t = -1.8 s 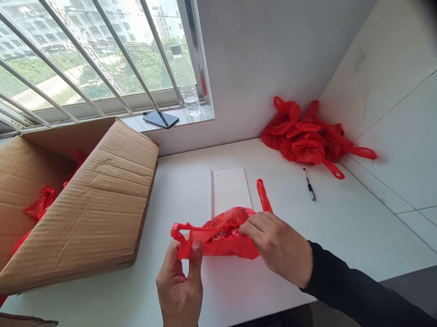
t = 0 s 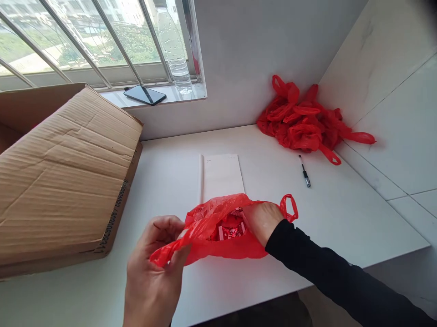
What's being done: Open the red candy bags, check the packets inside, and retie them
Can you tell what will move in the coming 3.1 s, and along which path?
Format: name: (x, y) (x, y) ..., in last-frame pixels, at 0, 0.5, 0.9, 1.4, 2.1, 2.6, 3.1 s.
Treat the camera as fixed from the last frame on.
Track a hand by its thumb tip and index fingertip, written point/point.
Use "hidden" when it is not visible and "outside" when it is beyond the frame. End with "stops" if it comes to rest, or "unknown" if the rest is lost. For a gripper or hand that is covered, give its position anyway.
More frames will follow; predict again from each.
red plastic candy bag: (224, 230) (220, 237) (218, 238) (212, 239) (217, 235) (220, 238) (215, 236)
left hand: (194, 235)/(185, 229) (183, 244)/(181, 229) (184, 245)/(179, 222) (174, 240)/(165, 220) (183, 236)/(174, 221) unknown
right hand: (251, 220)/(250, 226) (247, 212)/(245, 218) (229, 214)/(227, 214) (221, 223)/(214, 214) (235, 222)/(227, 217) (234, 222)/(231, 222) (226, 212)/(226, 217)

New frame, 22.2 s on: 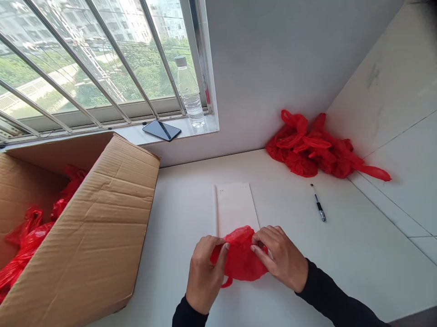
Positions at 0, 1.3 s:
red plastic candy bag: (240, 256) (230, 274)
left hand: (226, 245)/(226, 248) (212, 271)/(202, 284)
right hand: (258, 244)/(258, 249) (256, 272)/(240, 273)

